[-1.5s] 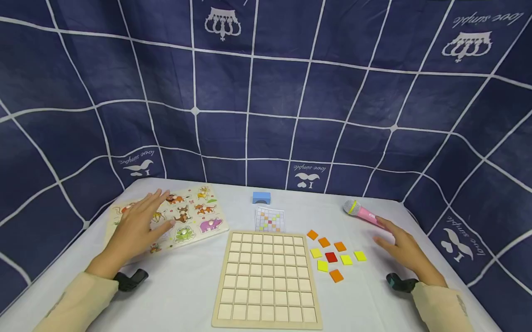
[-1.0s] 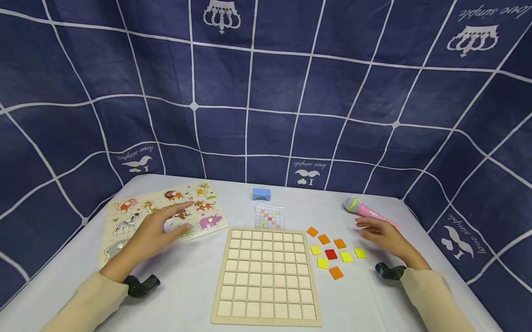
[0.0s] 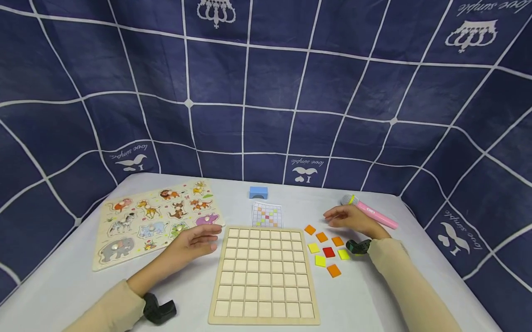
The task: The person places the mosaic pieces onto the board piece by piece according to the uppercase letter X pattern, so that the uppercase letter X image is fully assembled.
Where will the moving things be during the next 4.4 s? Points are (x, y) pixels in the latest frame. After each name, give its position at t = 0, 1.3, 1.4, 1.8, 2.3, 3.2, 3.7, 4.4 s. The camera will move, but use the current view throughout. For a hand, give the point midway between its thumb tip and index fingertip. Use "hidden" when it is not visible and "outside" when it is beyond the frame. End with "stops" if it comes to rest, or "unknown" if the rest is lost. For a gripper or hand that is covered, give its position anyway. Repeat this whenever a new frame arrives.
orange square tile: (310, 230) (310, 229) (309, 229) (309, 229) (310, 225) (307, 218) (296, 219) (278, 230)
left hand: (213, 239) (219, 262) stops
right hand: (325, 223) (310, 231) (310, 230) (310, 231) (312, 229) (309, 222) (298, 223) (280, 235)

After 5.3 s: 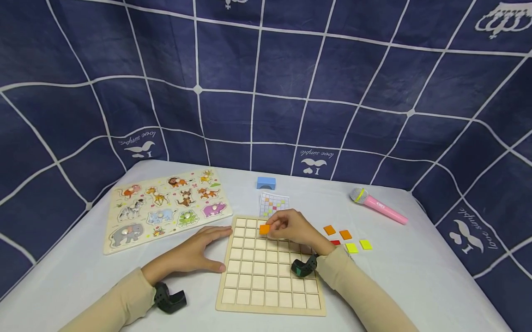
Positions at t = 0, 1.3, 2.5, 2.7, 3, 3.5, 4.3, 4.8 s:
orange square tile: (264, 230) (251, 232) stops
right hand: (264, 234) (251, 236) (269, 234) (280, 233) (293, 233) (315, 234) (324, 240) (322, 244)

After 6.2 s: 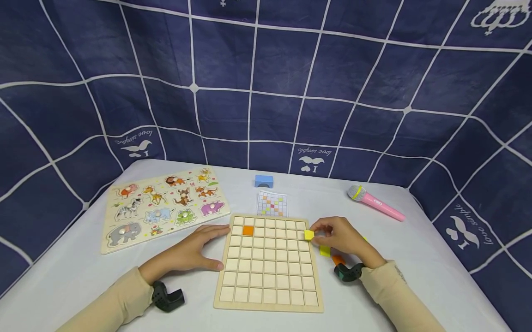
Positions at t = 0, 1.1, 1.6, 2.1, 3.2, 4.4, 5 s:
yellow square tile: (309, 235) (291, 233) stops
right hand: (311, 240) (293, 238) (293, 239) (298, 237) (325, 229) (329, 232) (330, 229)

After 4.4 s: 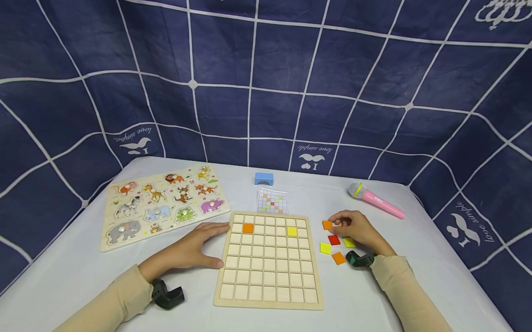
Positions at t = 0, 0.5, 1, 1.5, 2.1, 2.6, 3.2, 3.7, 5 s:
orange square tile: (327, 225) (328, 223) (321, 222) (309, 226) (292, 229) (278, 231) (264, 237) (260, 239) (258, 239)
right hand: (329, 230) (330, 227) (323, 227) (310, 232) (293, 234) (278, 238) (264, 243) (260, 244) (290, 237)

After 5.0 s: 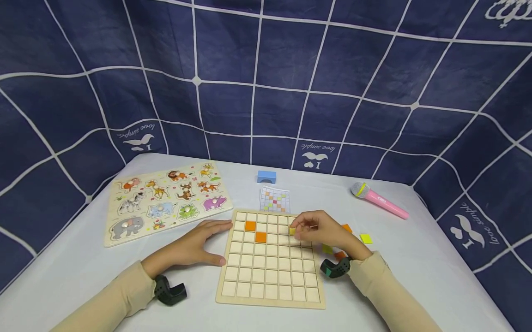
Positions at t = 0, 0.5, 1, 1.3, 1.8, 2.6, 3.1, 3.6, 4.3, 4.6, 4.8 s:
yellow square tile: (327, 249) (327, 249) (327, 249) (327, 249) (328, 248) (324, 240) (313, 240) (304, 238) (292, 238) (287, 238) (285, 238)
right hand: (292, 236) (318, 237) (329, 241) (328, 247) (327, 250) (325, 246) (315, 246) (305, 243) (292, 243) (288, 243) (285, 243)

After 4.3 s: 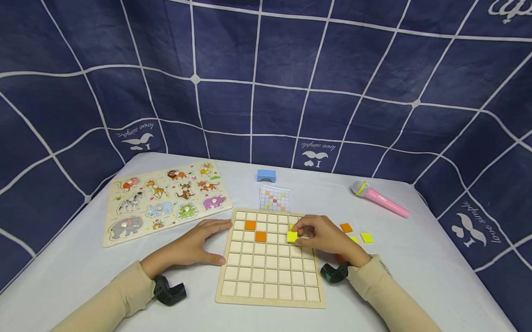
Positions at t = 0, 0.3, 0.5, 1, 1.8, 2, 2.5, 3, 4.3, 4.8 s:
red square tile: (337, 238) (337, 238) (337, 238) (337, 238) (337, 238) (337, 238) (337, 238) (338, 238) (331, 237) (320, 240)
right hand: (293, 242) (288, 242) (285, 243) (284, 243) (317, 236) (326, 234) (340, 235) (340, 241) (335, 243) (322, 245)

